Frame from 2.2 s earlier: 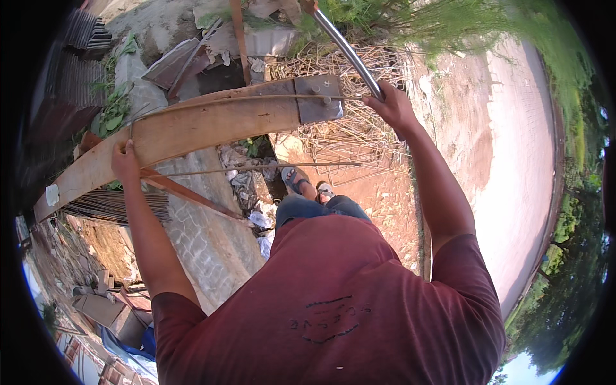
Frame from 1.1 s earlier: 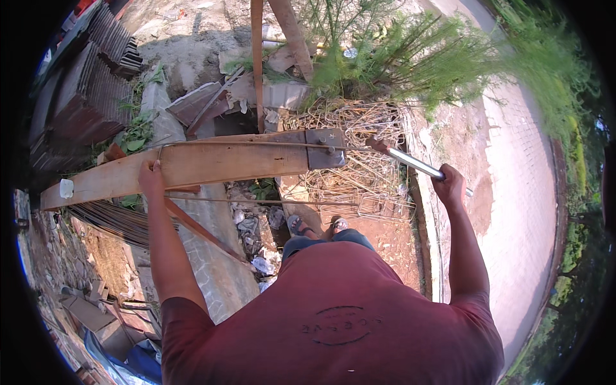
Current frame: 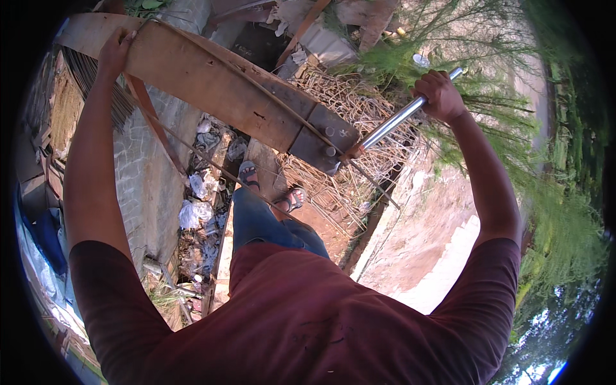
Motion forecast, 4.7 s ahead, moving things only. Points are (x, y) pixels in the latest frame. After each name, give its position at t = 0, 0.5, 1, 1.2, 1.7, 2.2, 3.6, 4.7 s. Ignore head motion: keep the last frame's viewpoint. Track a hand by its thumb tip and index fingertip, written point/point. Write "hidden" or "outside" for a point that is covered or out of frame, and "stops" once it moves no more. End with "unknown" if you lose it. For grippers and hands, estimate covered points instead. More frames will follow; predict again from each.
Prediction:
steel rebar bending wrench: (400, 116) (398, 129) (391, 136) (390, 159) (366, 201) (372, 194) (366, 202) (362, 181)
rectangular rebar stirrup: (250, 81) (245, 81) (243, 76) (242, 72) (240, 67) (235, 63) (245, 61) (249, 62)
right hand: (422, 96)/(421, 94) (425, 112)/(426, 110) (445, 121)/(441, 115) (442, 163)/(443, 163) (401, 242)/(402, 246) (413, 224)/(418, 236) (385, 245)/(395, 249) (339, 233)/(341, 233)

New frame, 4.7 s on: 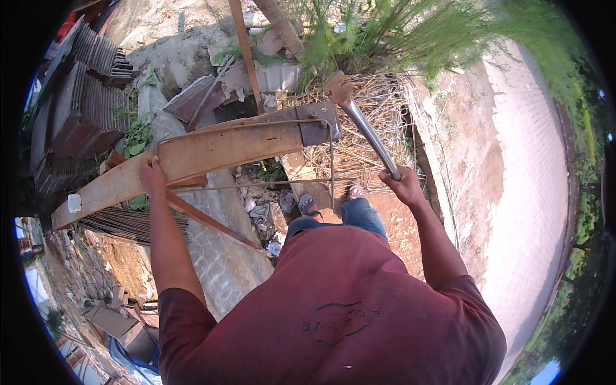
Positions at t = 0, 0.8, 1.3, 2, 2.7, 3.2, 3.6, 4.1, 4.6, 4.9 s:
steel rebar bending wrench: (367, 130) (349, 115) (427, 31) (363, 74) (384, 119) (375, 79) (353, 78) (365, 85) (379, 125) (367, 171)
rectangular rebar stirrup: (241, 126) (236, 128) (238, 180) (252, 187) (257, 186) (260, 201) (269, 212) (265, 212) (240, 215) (243, 205)
left hand: (155, 156)/(151, 164) (159, 187)/(151, 173) (122, 128)/(124, 138) (157, 167)/(154, 170) (157, 160)/(154, 166) (151, 165)/(148, 172) (150, 169)/(144, 175) (149, 168)/(146, 176) (148, 166)/(145, 174) (152, 164)/(149, 172)
right hand: (383, 175)/(387, 175) (356, 181)/(360, 187) (382, 89)/(381, 98) (347, 118)/(355, 126) (416, 128)/(428, 132) (392, 48)/(399, 45) (344, 39)/(350, 32) (373, 47)/(372, 46) (414, 101)/(418, 104) (402, 195)/(405, 199)

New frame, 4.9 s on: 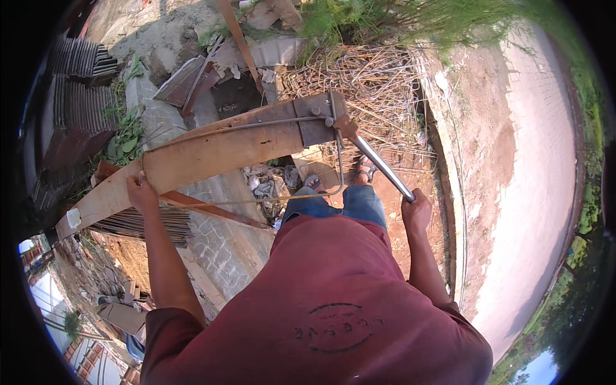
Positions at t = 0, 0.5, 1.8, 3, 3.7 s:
steel rebar bending wrench: (377, 162) (409, 114) (395, 142) (414, 112) (405, 128)
rectangular rebar stirrup: (243, 201) (249, 185) (247, 189) (323, 218) (317, 215)
left hand: (140, 171)/(138, 179) (144, 166)/(142, 173) (147, 166)/(141, 171) (257, 190)/(266, 197) (256, 182)/(264, 189)
right hand: (415, 190)/(418, 195) (462, 122)/(479, 118) (433, 163)/(445, 159) (439, 140)/(442, 149) (444, 149)/(450, 150)

